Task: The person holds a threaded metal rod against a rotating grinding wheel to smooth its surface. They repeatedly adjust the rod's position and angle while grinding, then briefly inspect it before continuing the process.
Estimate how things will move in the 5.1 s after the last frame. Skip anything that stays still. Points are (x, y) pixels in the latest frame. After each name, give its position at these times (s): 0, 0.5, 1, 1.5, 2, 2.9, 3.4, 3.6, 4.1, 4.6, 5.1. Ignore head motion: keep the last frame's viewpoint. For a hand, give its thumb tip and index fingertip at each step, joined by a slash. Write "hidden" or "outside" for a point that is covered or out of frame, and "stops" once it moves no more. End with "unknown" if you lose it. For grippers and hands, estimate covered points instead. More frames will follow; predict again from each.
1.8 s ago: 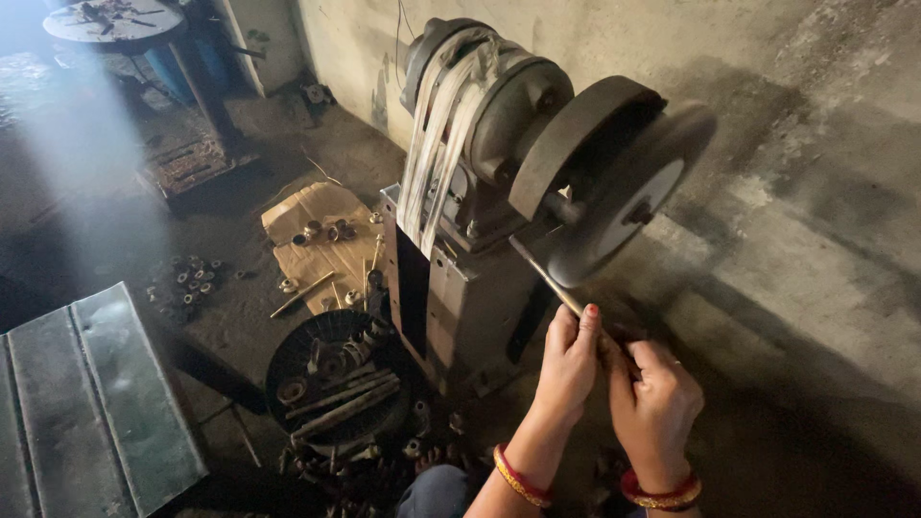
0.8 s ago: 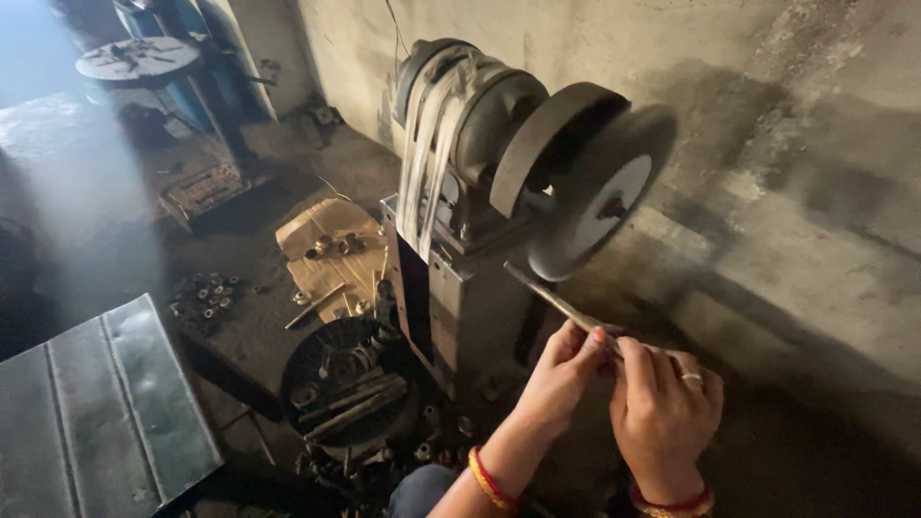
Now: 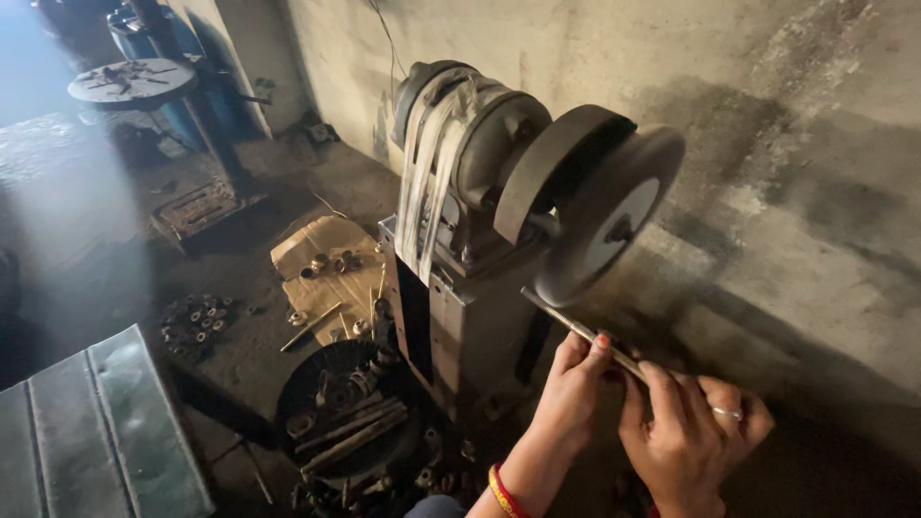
threaded metal rod: (597, 341) (600, 346) (607, 352) (610, 356) (604, 353) (612, 363) (612, 362) (608, 361) (607, 360) (594, 353) (585, 348)
left hand: (606, 333)/(619, 329) (617, 348)/(623, 344) (627, 357)/(626, 346) (634, 361)/(633, 356) (625, 359)/(622, 354) (633, 370)/(631, 363) (628, 365)/(625, 362) (624, 364)/(622, 355) (629, 361)/(623, 356) (612, 354)/(608, 344) (601, 350)/(597, 337)
right hand: (637, 371)/(647, 366) (659, 382)/(660, 373) (648, 384)/(668, 381) (662, 403)/(673, 387) (655, 404)/(666, 386) (658, 405)/(674, 412) (657, 414)/(677, 392) (658, 412)/(672, 399) (651, 397)/(667, 394) (632, 390)/(649, 391) (632, 403)/(635, 387)

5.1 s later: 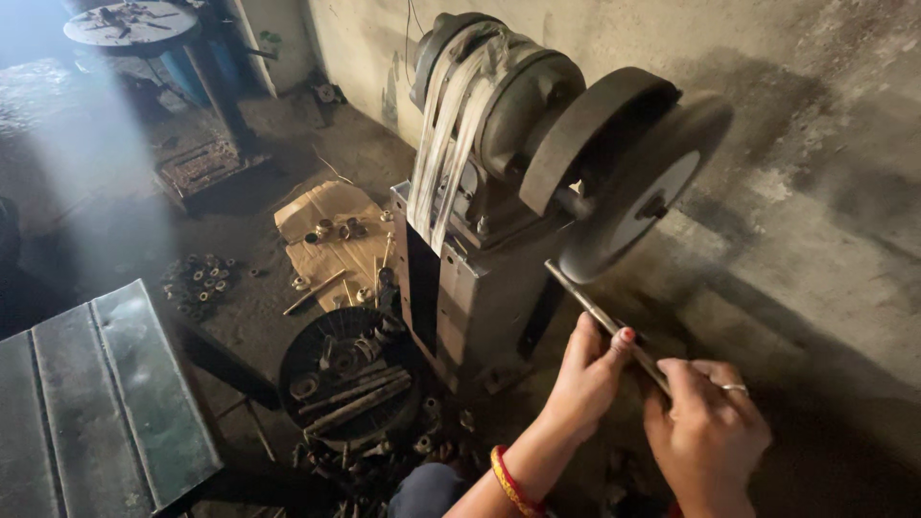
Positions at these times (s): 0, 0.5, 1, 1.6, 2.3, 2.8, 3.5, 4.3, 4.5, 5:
threaded metal rod: (612, 327) (622, 336) (629, 344) (629, 344) (623, 344) (623, 347) (618, 345) (546, 329) stops
left hand: (629, 329)/(625, 316) (643, 339)/(634, 339) (652, 350)/(640, 350) (653, 350)/(642, 334) (650, 352)/(635, 324) (651, 356)/(633, 320) (646, 352)/(630, 324) (558, 310)/(552, 329) (562, 308)/(548, 327) (557, 307)/(544, 327)
right hand: (658, 385)/(664, 369) (668, 388)/(680, 369) (671, 389)/(687, 384) (667, 391)/(683, 385) (661, 392)/(672, 385) (660, 408)/(672, 382) (650, 396)/(652, 391) (510, 398)/(500, 379) (503, 393)/(491, 381) (500, 386)/(488, 382)

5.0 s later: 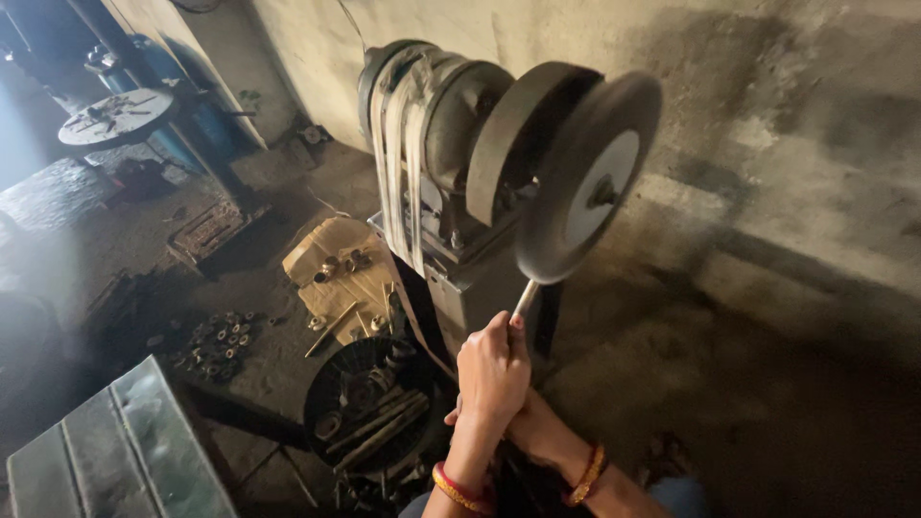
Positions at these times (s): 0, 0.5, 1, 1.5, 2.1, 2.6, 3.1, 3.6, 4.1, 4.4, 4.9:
threaded metal rod: (509, 335) (511, 339) (494, 351) (498, 346) (506, 344) (508, 349) (511, 349) (542, 381) (547, 359) (602, 337) (574, 328)
left hand: (516, 316)/(510, 337) (520, 324)/(516, 342) (502, 334)/(501, 357) (498, 333)/(500, 361) (509, 331)/(512, 361) (510, 334)/(512, 365) (511, 333)/(515, 363) (519, 383)/(545, 396) (504, 357)/(554, 370) (565, 323)/(605, 319) (490, 305)/(503, 302)
right hand: (475, 405)/(464, 402) (489, 397)/(475, 410) (484, 379)/(454, 392) (489, 400)/(472, 385) (500, 394)/(486, 379) (504, 399)/(492, 381) (507, 409)/(492, 384) (546, 394)/(543, 377) (599, 391)/(609, 374) (649, 368)/(665, 357) (632, 355)/(638, 338)

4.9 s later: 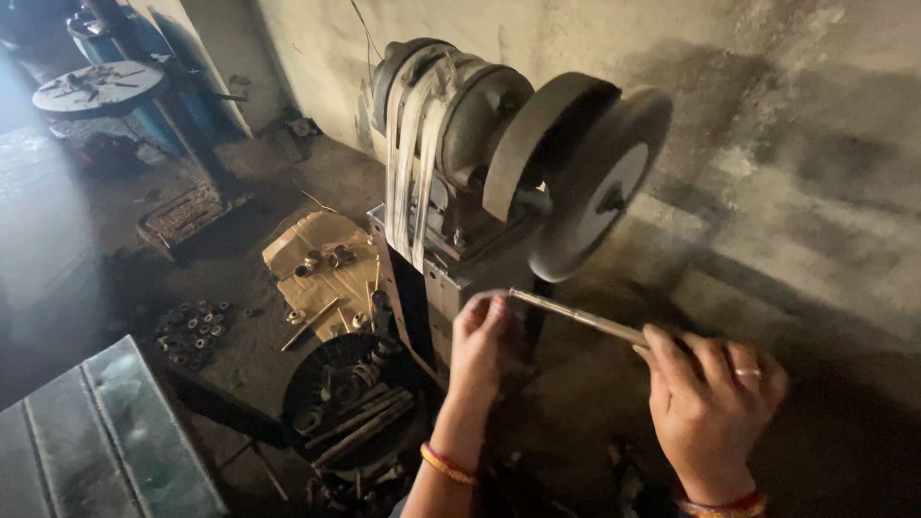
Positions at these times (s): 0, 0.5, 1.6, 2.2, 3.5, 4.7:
threaded metal rod: (593, 321) (575, 321) (598, 308) (602, 308) (587, 300) (581, 298)
left hand: (503, 299)/(515, 297) (492, 287)/(495, 272) (512, 269)/(512, 258) (516, 267)/(518, 259) (506, 260)/(507, 255) (500, 259)/(501, 252)
right hand: (647, 348)/(654, 332) (619, 350)/(632, 331) (648, 334)/(666, 328) (650, 331)/(667, 328) (627, 324)/(645, 320) (620, 323)/(638, 317)

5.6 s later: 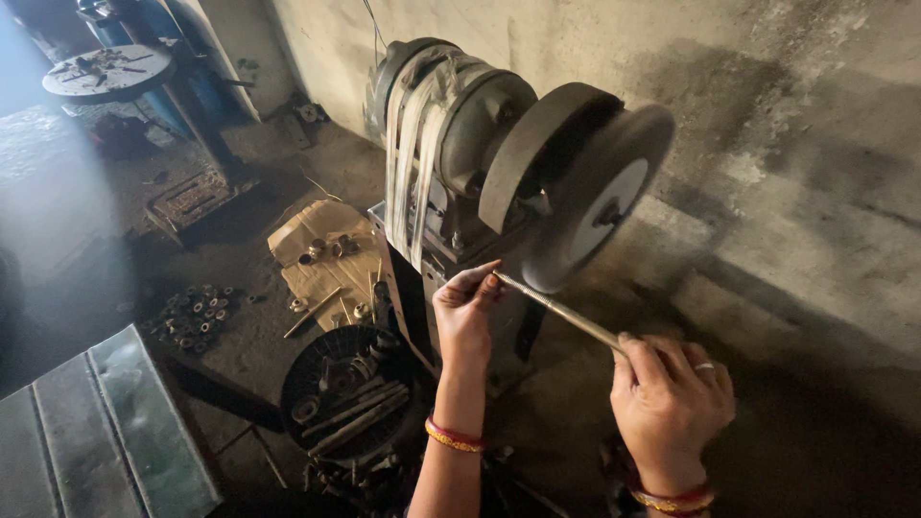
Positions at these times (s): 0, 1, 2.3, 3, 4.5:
right hand: (619, 344)/(626, 340) (628, 332)/(632, 341) (613, 321)/(614, 332) (641, 335)/(640, 344) (592, 326)/(610, 325)

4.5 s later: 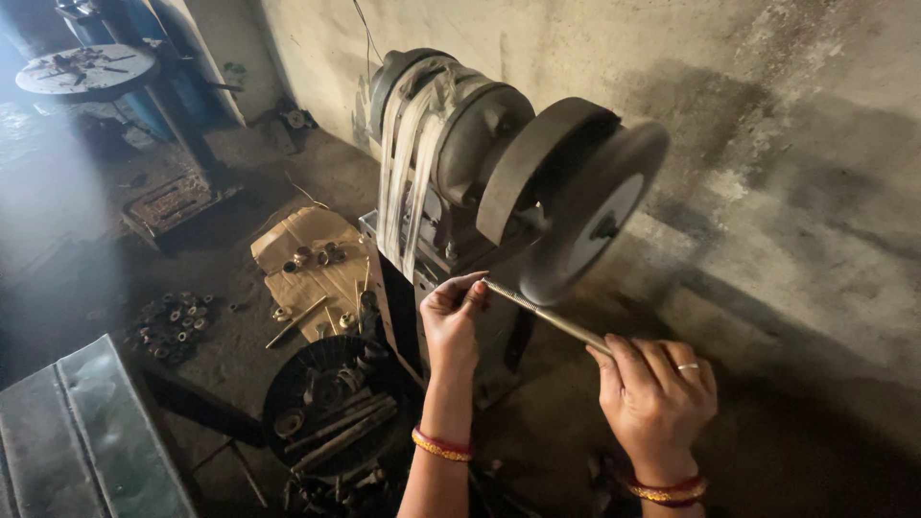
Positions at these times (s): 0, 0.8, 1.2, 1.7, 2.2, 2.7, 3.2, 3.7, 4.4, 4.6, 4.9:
threaded metal rod: (558, 322) (569, 329) (565, 327) (569, 329) (581, 337) (566, 328) (584, 341) (578, 336) (567, 331) (577, 336) (577, 336)
left hand: (482, 282)/(485, 275) (496, 287)/(497, 278) (489, 281)/(491, 274) (494, 284)/(498, 276) (501, 288)/(505, 281) (491, 281)/(495, 274) (505, 290)/(510, 285) (502, 287)/(505, 284) (492, 281)/(495, 277) (501, 285)/(504, 283) (501, 286)/(505, 286)
right hand: (595, 340)/(613, 339) (606, 352)/(625, 348) (598, 349)/(619, 345) (602, 352)/(623, 350) (611, 357)/(636, 359) (598, 352)/(620, 354) (616, 361)/(642, 367) (607, 357)/(632, 363) (596, 352)/(621, 356) (607, 358)/(632, 362) (607, 362)/(632, 365)

